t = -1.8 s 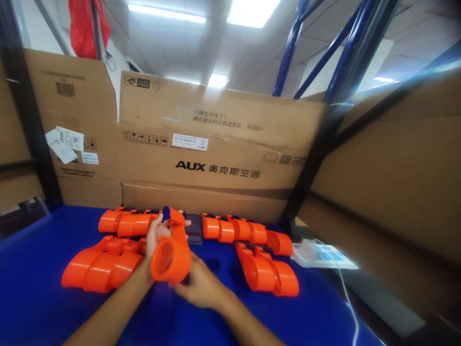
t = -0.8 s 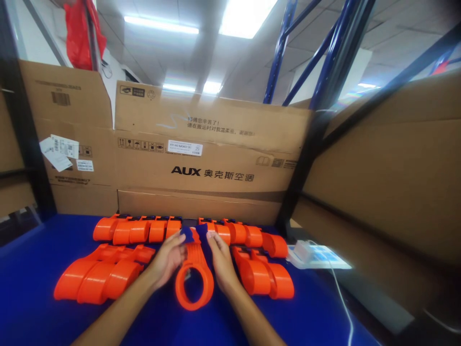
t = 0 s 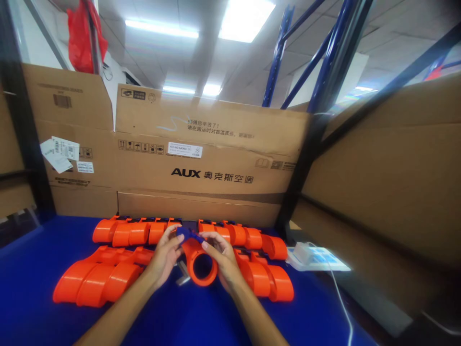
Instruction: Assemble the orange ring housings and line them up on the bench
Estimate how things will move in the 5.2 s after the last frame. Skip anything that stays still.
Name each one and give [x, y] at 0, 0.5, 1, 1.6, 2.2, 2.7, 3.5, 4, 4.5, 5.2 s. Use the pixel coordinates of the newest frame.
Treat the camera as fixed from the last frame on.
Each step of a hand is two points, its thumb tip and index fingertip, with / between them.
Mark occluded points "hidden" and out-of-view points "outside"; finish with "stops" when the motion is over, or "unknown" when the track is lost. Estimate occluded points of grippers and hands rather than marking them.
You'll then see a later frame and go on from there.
orange ring housing: [200, 260] [190, 259] [181, 240] [178, 239] [199, 245] [118, 207] [82, 244] stops
orange ring housing: [122, 279] [122, 279] [122, 279] [122, 279] [122, 279] [122, 279] [122, 279] [135, 276] [188, 282] [176, 265]
left hand: [183, 235]/[180, 228] [180, 241]/[179, 220] [186, 240]/[183, 222] [185, 236]/[180, 224] [197, 250]/[199, 232] [113, 206]/[117, 202] [111, 262]/[127, 231] [123, 291]/[152, 255] [175, 313]/[209, 286] [180, 229]/[183, 238]
right hand: [204, 242]/[203, 233] [196, 250]/[197, 232] [192, 259]/[195, 233] [191, 260]/[195, 231] [217, 236]/[206, 227] [219, 235]/[204, 234] [219, 236]/[200, 243] [216, 237]/[201, 244] [197, 243]/[192, 238] [196, 249]/[193, 242]

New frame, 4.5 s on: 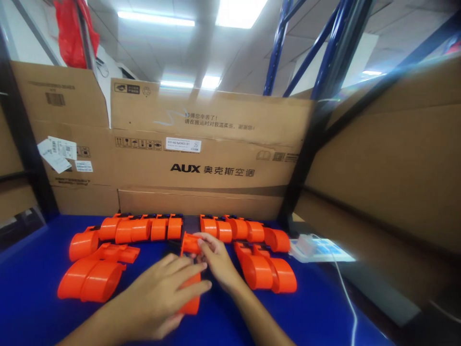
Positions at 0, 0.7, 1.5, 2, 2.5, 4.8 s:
orange ring housing: [189, 277] [178, 260] [179, 266] [179, 270] [182, 275] [159, 250]
small metal blade: hidden hidden [192, 258] [204, 231] [207, 227] [167, 212]
left hand: [178, 307]/[210, 280] [181, 224]/[185, 233] unknown
right hand: [199, 238]/[194, 234] [198, 244]/[195, 237] [191, 263]/[191, 258] [209, 231]/[213, 228] [212, 229]/[216, 224] [188, 260]/[177, 248]

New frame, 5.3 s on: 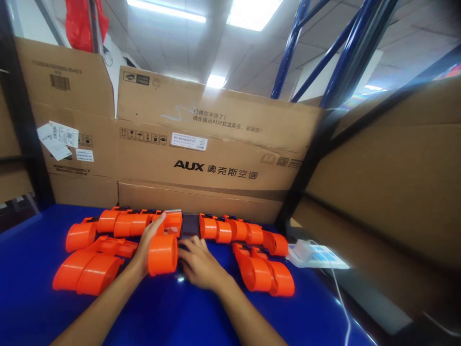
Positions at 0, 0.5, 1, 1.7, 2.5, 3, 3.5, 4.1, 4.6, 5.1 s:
orange ring housing: [163, 251] [168, 257] [190, 279] [182, 271] [180, 276] [181, 280] [182, 281] [182, 281] [182, 285] [181, 288]
blue plastic guard: hidden hidden hidden hidden hidden [206, 234] [209, 251] [203, 249] [201, 251] [199, 251]
right hand: [185, 260]/[172, 250] [189, 250]/[184, 243] [202, 240]/[196, 230] [212, 251]/[212, 243] [201, 257]/[203, 256] [207, 235]/[202, 231] [200, 245]/[203, 249] [199, 246]/[200, 251] [199, 249]/[202, 253] [200, 250]/[206, 255]

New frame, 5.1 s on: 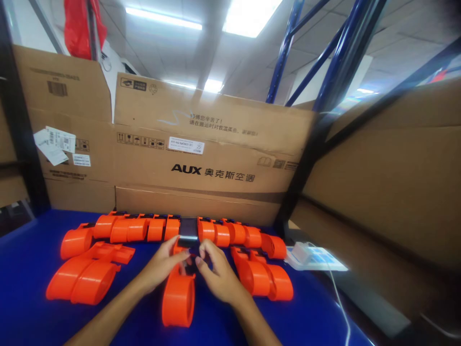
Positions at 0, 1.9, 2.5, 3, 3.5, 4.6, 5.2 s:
orange ring housing: [179, 294] [163, 275] [175, 286] [199, 279] [194, 254] [177, 248] [197, 257]
blue plastic guard: [197, 256] [170, 227] [183, 236] [189, 242] [204, 248] [196, 258] [213, 235]
left hand: [191, 250]/[192, 240] [169, 224]/[181, 233] [181, 236]/[192, 239] [189, 246]/[186, 233] [186, 251]/[184, 224] [188, 250]/[181, 237] [197, 266]/[199, 237]
right hand: [197, 255]/[203, 259] [201, 254]/[200, 256] [206, 243]/[204, 228] [199, 249]/[198, 235] [197, 256]/[201, 231] [186, 272]/[191, 239] [219, 241]/[210, 229]

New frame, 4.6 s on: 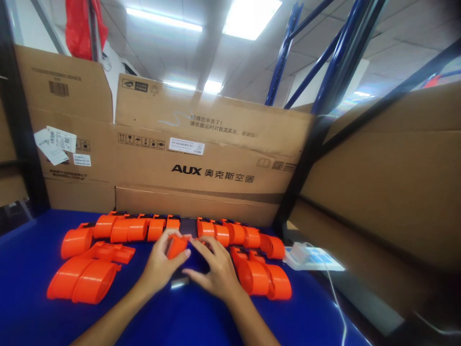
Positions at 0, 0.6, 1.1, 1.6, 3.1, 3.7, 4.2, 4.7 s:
orange ring housing: [178, 248] [198, 256] [143, 250] [126, 263] [127, 276] stops
orange ring housing: [94, 281] [94, 281] [94, 281] hidden hidden [203, 283] [187, 276] [172, 269]
small metal blade: [179, 284] [179, 284] [179, 284] [179, 284] [179, 284] [179, 284] [179, 284] [199, 246]
blue plastic guard: [196, 258] [214, 235] [165, 230] hidden hidden hidden hidden hidden
left hand: [188, 249]/[181, 237] [198, 265]/[199, 237] [141, 244]/[142, 227] [133, 262]/[130, 247] unknown
right hand: [187, 271]/[192, 239] [219, 241]/[211, 230] [223, 237]/[208, 233] [228, 238]/[208, 243] [212, 240]/[201, 240] [210, 235]/[206, 236] [190, 279]/[187, 272] [203, 251]/[202, 254]

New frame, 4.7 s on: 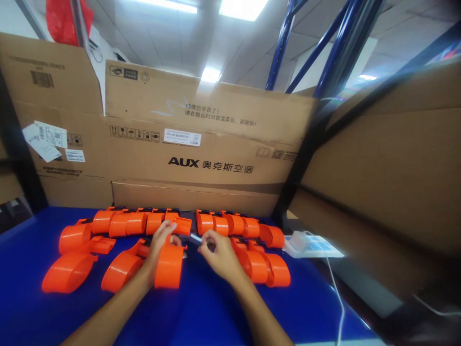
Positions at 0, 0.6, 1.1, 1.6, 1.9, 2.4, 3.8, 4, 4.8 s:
orange ring housing: [170, 261] [182, 268] [182, 271] [187, 268] [190, 271] [187, 264] hidden hidden [183, 264]
small metal blade: [197, 238] [208, 224] [211, 224] [209, 224] [207, 225] [201, 221] hidden hidden [188, 222]
black plastic clip: hidden hidden hidden hidden hidden hidden [185, 246] [184, 246] [207, 225]
left hand: [177, 222]/[173, 228] [185, 228]/[185, 227] [186, 230]/[186, 232] [185, 229]/[187, 230] [187, 231]/[189, 229] [184, 227]/[183, 224] unknown
right hand: [202, 243]/[201, 245] [215, 224]/[213, 226] [216, 223]/[214, 226] [215, 224]/[214, 226] [213, 226]/[211, 227] [214, 228]/[210, 220] [183, 260]/[173, 246] [183, 258]/[175, 249] [207, 231]/[207, 221]

